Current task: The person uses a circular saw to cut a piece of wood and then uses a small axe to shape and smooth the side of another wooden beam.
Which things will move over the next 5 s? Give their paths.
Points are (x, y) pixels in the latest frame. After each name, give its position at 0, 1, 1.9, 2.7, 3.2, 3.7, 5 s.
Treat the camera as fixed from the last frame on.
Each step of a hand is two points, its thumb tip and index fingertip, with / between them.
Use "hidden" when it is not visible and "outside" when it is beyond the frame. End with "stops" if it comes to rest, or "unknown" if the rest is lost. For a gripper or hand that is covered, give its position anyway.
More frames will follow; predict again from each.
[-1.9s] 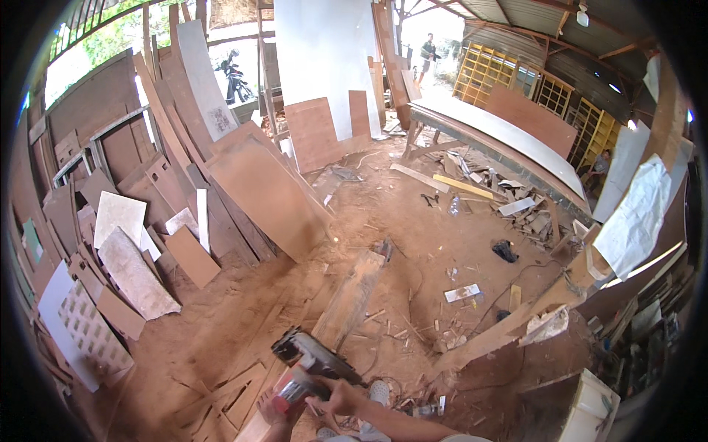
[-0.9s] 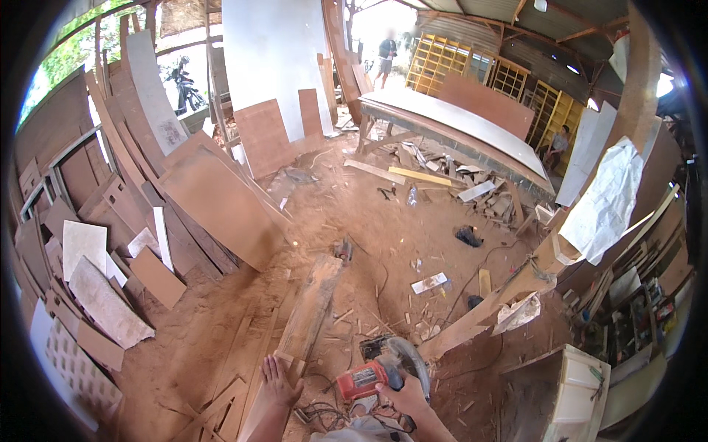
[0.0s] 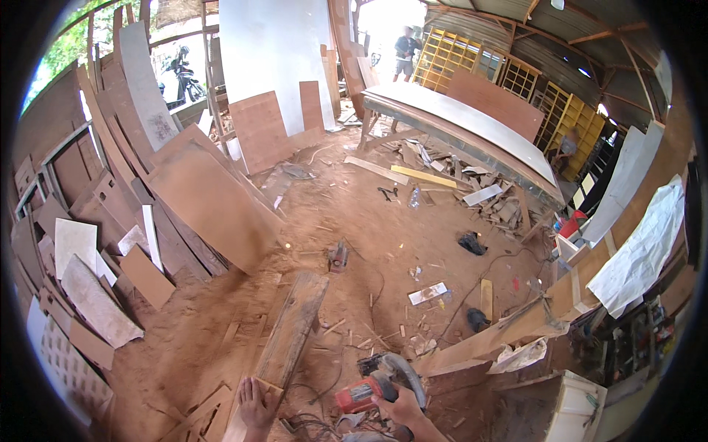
red circular saw: (382, 387) (381, 401) (394, 373) (392, 372) (391, 372) (387, 377) (389, 398)
left hand: (271, 396)/(252, 381) (275, 397)/(267, 383) (275, 383)/(274, 382) stops
right hand: (372, 399)/(378, 390) (373, 411)/(380, 402) (381, 381)/(389, 373) (376, 381)/(384, 372) (376, 381)/(383, 372) (373, 386)/(382, 376) (375, 410)/(384, 399)

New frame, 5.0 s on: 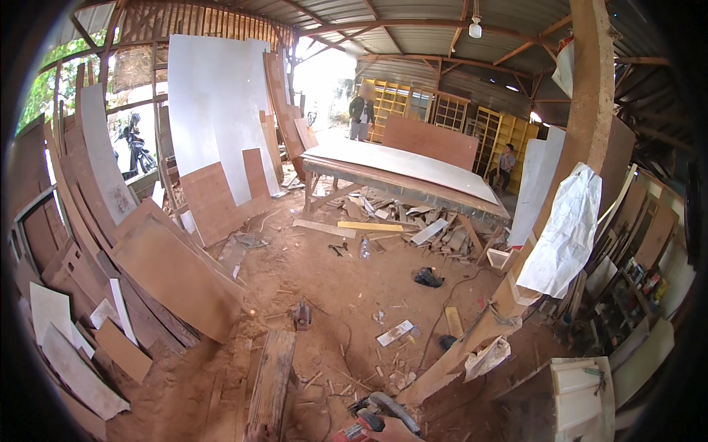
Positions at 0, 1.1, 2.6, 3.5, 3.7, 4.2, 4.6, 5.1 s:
red circular saw: (374, 420) (372, 437) (372, 432) (369, 436) (369, 435) (364, 435) stops
left hand: (273, 430)/(266, 428) outside/(261, 434) (269, 435)/(247, 424) stops
right hand: (364, 431)/(370, 422) outside/(367, 436) (363, 441)/(370, 432) outside/(365, 434) outside/(365, 433) outside/(363, 436) stops

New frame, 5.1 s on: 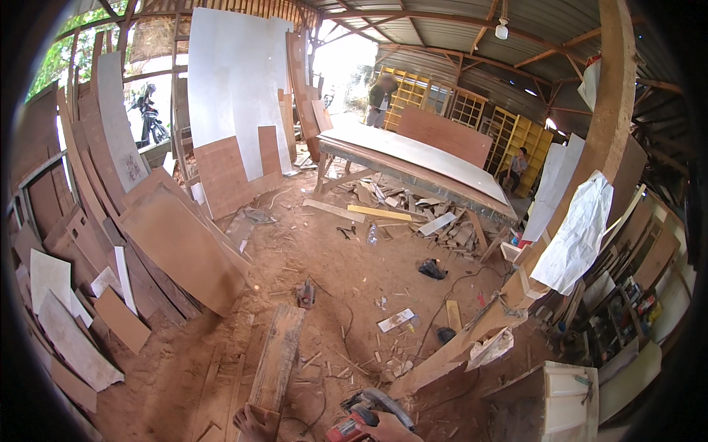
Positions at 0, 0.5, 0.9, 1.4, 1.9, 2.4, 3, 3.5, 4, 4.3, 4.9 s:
left hand: (273, 414)/(249, 405) (271, 414)/(247, 403) (269, 411)/(245, 398) (270, 416)/(247, 403) (270, 418)/(249, 404) (270, 417)/(252, 404) (268, 417)/(251, 404) (271, 413)/(256, 402) (421, 383)/(399, 399) (433, 386)/(404, 410) (429, 392)/(403, 413)

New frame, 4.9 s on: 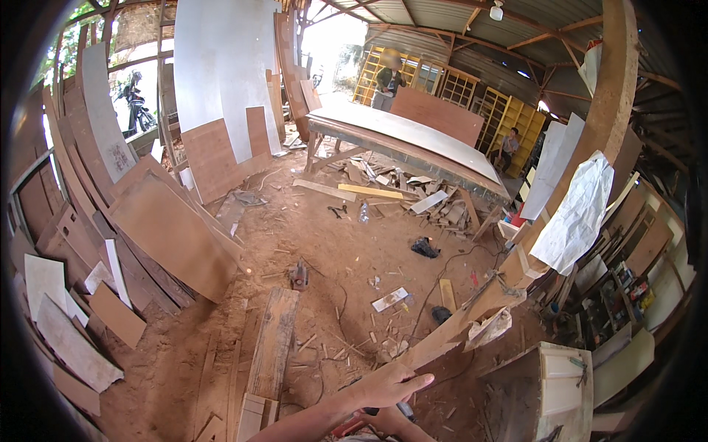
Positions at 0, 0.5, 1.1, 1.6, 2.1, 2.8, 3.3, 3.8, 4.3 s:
red circular saw: (367, 415) (372, 412) (375, 394) (379, 381) (379, 386) (378, 390) stops
left hand: (432, 377)/(405, 399) (445, 346)/(417, 376) (418, 359)/(395, 383) (359, 358)/(351, 368) (360, 411)/(349, 396) (375, 418)/(355, 400) (375, 416)/(359, 399) (374, 419)/(351, 400) (361, 418)/(346, 404)
right hand: (356, 417)/(361, 398) (358, 414)/(365, 401) (366, 400)/(373, 394) (369, 390)/(375, 382) (366, 398)/(376, 389) (364, 406)/(374, 395) (366, 404)/(374, 394) (367, 406)/(376, 394) (372, 407)/(382, 395)

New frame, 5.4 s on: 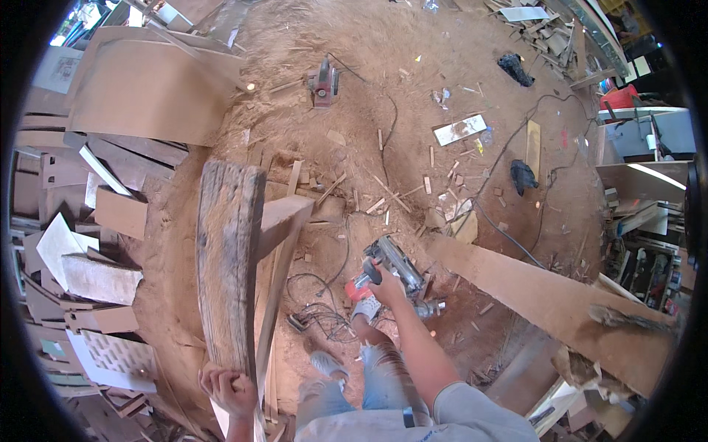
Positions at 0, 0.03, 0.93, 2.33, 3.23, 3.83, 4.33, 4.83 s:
red circular saw: (382, 272) (380, 268) (385, 241) stops
left hand: (237, 379)/(235, 380) (237, 380)/(234, 381) (240, 372)/(234, 378) (247, 372)/(243, 367) (327, 433)/(322, 424) (413, 437)/(413, 428) outside/(411, 438) outside/(485, 433)
right hand: (368, 285)/(376, 267) (367, 282)/(374, 263) (387, 304)/(388, 296) (354, 388)/(358, 369) unknown

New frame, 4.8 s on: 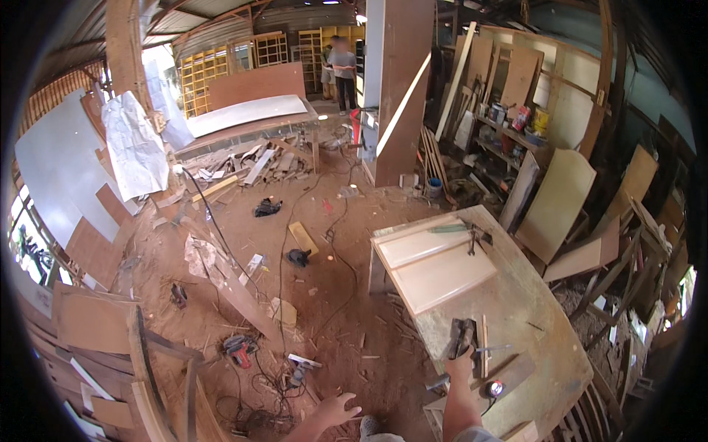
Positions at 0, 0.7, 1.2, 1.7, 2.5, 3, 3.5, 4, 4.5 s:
small axe: (461, 343) (475, 316) (338, 378) outside (151, 370) (155, 372) (152, 407) (163, 434) (169, 435)
left hand: (361, 409)/(352, 394) (347, 421)/(342, 412) (311, 421)/(304, 404) outside outside outside unknown
right hand: (445, 360)/(474, 346) (456, 336)/(470, 323) (320, 391)/(331, 388) outside (146, 383)/(151, 376) (152, 380)/(155, 369) (152, 411)/(149, 399) (162, 436)/(160, 429) (166, 436)/(162, 428)

